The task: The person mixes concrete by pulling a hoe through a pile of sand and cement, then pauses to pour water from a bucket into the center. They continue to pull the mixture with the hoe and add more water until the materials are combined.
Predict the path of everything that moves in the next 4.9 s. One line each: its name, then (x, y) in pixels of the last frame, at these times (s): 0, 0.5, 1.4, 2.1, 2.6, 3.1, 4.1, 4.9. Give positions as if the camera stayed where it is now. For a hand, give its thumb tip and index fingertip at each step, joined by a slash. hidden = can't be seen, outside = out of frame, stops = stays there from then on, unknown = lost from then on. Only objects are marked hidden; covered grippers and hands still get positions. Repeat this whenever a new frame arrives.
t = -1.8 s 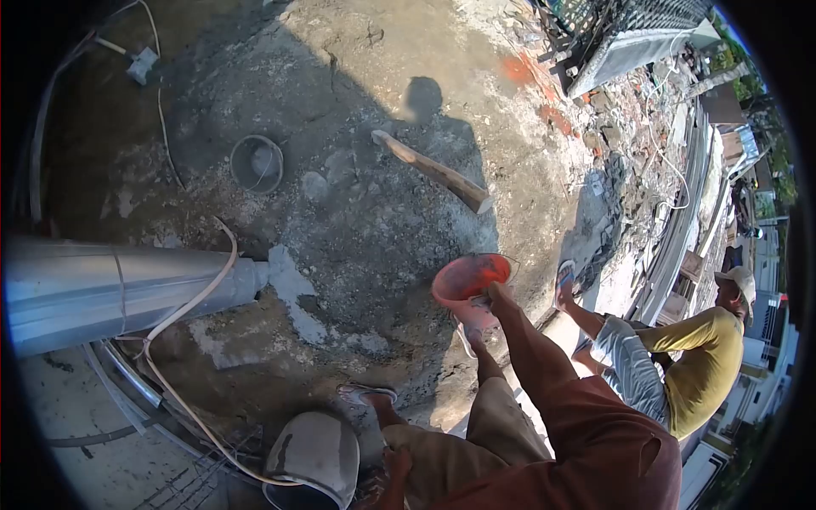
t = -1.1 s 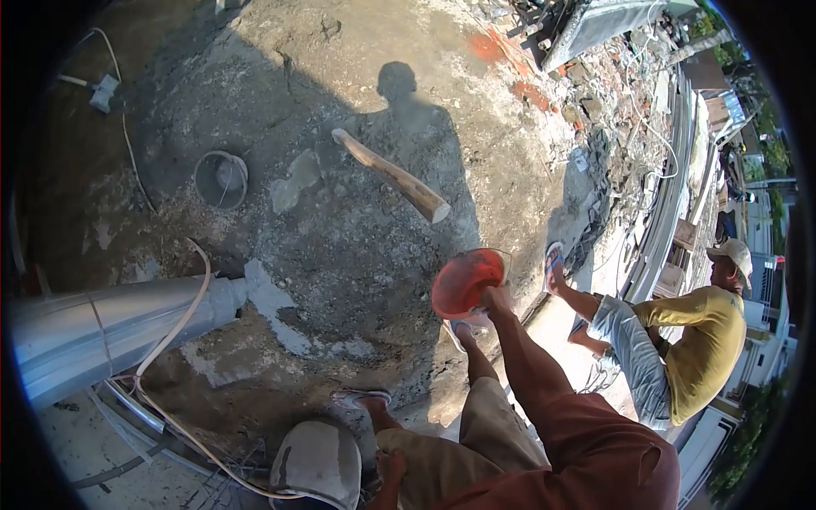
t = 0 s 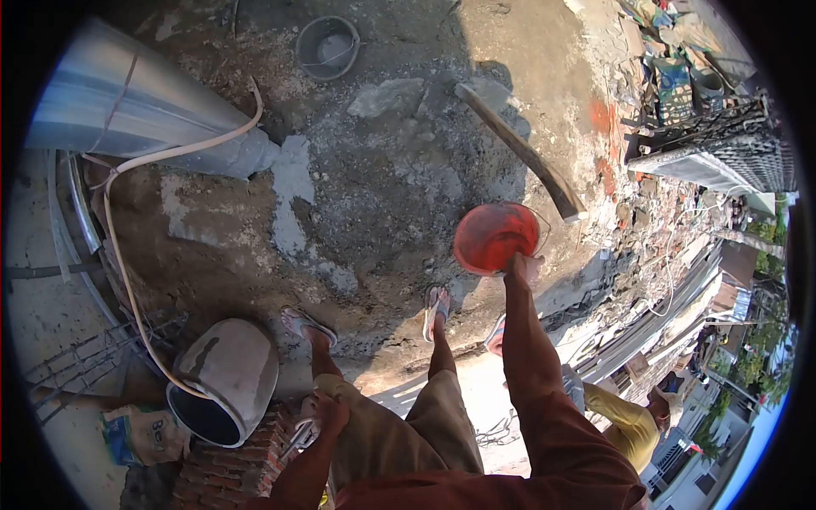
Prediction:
red plastic bucket: (495, 238) (341, 281) (205, 419) (220, 405) (204, 423) (186, 439) (519, 230) (447, 250)
left hand: (341, 394)/(315, 389) (326, 397)/(307, 398) (296, 393)/(290, 397) (292, 393)/(287, 396) (295, 399)/(290, 398) (280, 424)/(282, 421) (280, 423)/(276, 420) (260, 412)/(257, 409)
right hand: (514, 255)/(539, 253) (370, 288)/(373, 284) (206, 408)/(193, 413) (220, 395)/(210, 385) (203, 412)/(198, 402) (212, 437)/(208, 416) (507, 256)/(509, 251) (451, 281)/(451, 273)

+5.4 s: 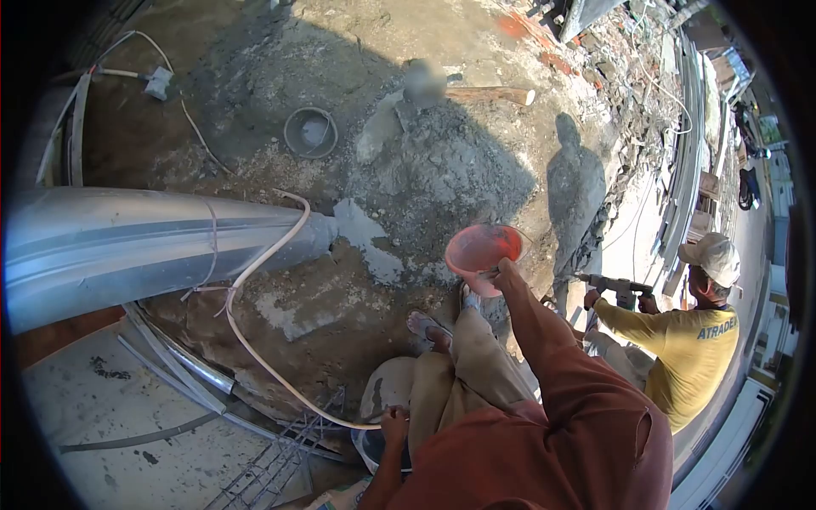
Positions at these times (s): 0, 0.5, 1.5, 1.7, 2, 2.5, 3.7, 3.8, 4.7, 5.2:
red plastic bucket: (483, 256) (482, 242) (512, 218) (487, 234) (478, 233) (478, 259) (457, 215) (453, 208) (320, 432) (330, 463)
left hand: (401, 406)/(402, 405) (401, 403)/(401, 405) (375, 383)/(371, 385) (366, 383)/(363, 385) (365, 388)/(364, 389) (365, 382)/(364, 384) (378, 415)/(377, 412) (367, 409)/(370, 406) (352, 457)/(341, 453) (373, 473)/(369, 475)
right hand: (499, 262)/(492, 259) (491, 267)/(488, 264) (519, 226)/(515, 223) (502, 243)/(498, 239) (493, 259)/(489, 255) (493, 285)/(490, 283) (481, 235)/(477, 230) (479, 228)/(474, 222) (319, 409)/(307, 396) (298, 448)/(295, 441)

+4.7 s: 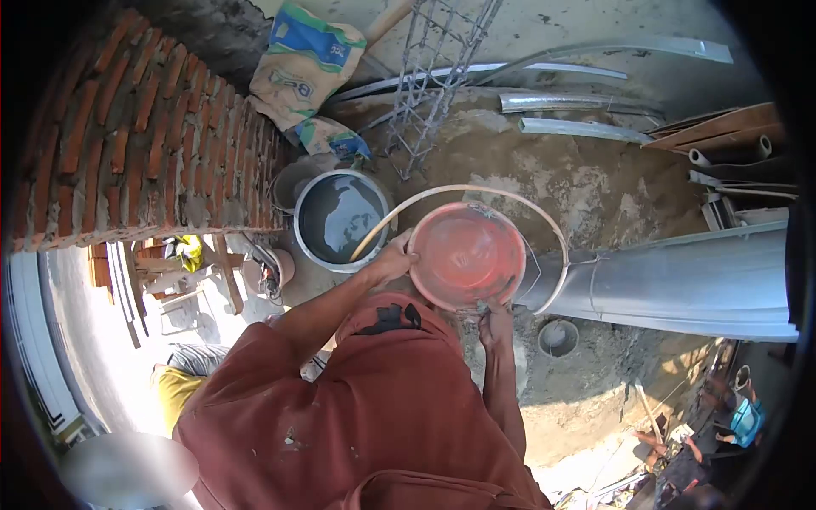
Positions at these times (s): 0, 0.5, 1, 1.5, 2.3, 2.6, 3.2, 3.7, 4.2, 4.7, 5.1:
red plastic bucket: (467, 256) (430, 219) (390, 223) (335, 223) (340, 216) (344, 226) (335, 230) (338, 226) (333, 228) (336, 241) (329, 272)
left hand: (424, 255)/(425, 230) (388, 248)/(382, 229) (397, 308)/(389, 306) (452, 327)/(455, 325) (497, 309)/(501, 305) (500, 309)/(503, 305) (495, 314)/(498, 310) (488, 313)/(493, 309) (474, 322)/(478, 316) (474, 335)/(478, 330) (473, 342)/(474, 336)
right hand: (487, 294)/(495, 279) (474, 221)/(471, 206) (424, 204)/(410, 192) (358, 204)/(344, 193) (340, 211)/(325, 202) (345, 218)/(324, 212) (324, 231)/(330, 228) (316, 221)/(329, 220) (321, 205)/(335, 206) (311, 216)/(322, 215) (291, 261)/(302, 257)

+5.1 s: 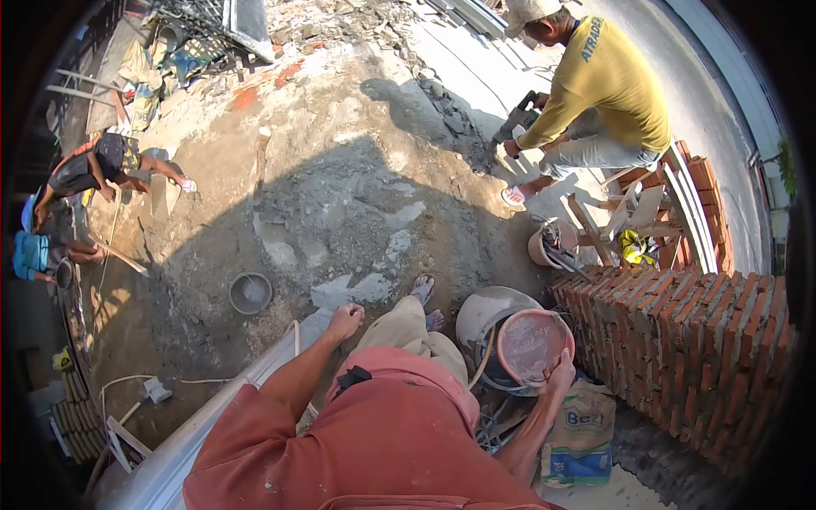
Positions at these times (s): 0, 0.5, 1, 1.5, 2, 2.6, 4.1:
red plastic bucket: (534, 347) (493, 226) (405, 90) (375, 37) (311, 16) (230, 60) (210, 170)
wooden-handled hoe: (260, 170) (260, 170) (260, 170) (260, 170) (258, 170) (242, 157) (251, 127)
left hand: (361, 307)/(362, 309) (324, 306)/(328, 308) (329, 285)/(333, 289) (284, 197)/(295, 203) (273, 179)/(279, 181) (266, 153)/(278, 157) (250, 86)/(252, 85)
right hand: (568, 347)/(561, 358) (527, 213)/(527, 230) (422, 60)/(429, 70) (370, 22)/(376, 30) (306, 5)/(314, 5) (229, 56)/(232, 57) (248, 161)/(258, 159)

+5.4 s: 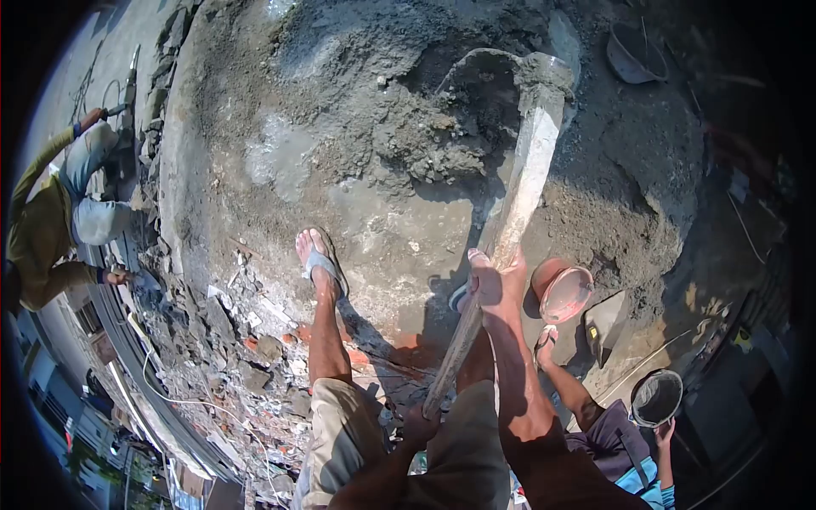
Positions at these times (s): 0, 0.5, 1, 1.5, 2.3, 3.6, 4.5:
wooden-handled hoe: (510, 236) (435, 211) (538, 203) (463, 230) (467, 226) (534, 190) (343, 312)
left hand: (441, 404)/(432, 396) (454, 368)/(444, 367) (448, 339)/(440, 333) (450, 404)/(440, 407) (460, 410)/(452, 412) (459, 287)/(429, 269) unknown
right hand: (475, 246)/(490, 239) (429, 183)/(441, 171) (530, 135)/(540, 140) (446, 229)/(462, 212) (471, 221)/(481, 210) (575, 132)/(576, 138) (451, 293)/(443, 302)

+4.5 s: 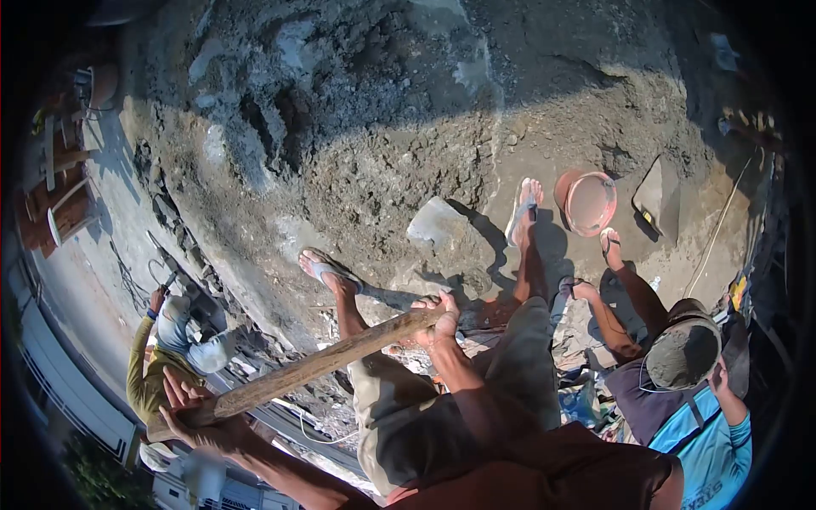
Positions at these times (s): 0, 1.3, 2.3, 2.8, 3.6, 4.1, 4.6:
wooden-handled hoe: (351, 349) (366, 166) (265, 155) (312, 270) (361, 260) (383, 142) (402, 126)
left hand: (167, 406)/(159, 381) (246, 28)/(275, 6) unknown
right hand: (446, 285)/(443, 294) (448, 201)/(443, 201) (404, 142)/(389, 145) (387, 282)/(380, 280) (419, 286)/(415, 283) (425, 181)/(413, 176) (492, 190)/(484, 186)

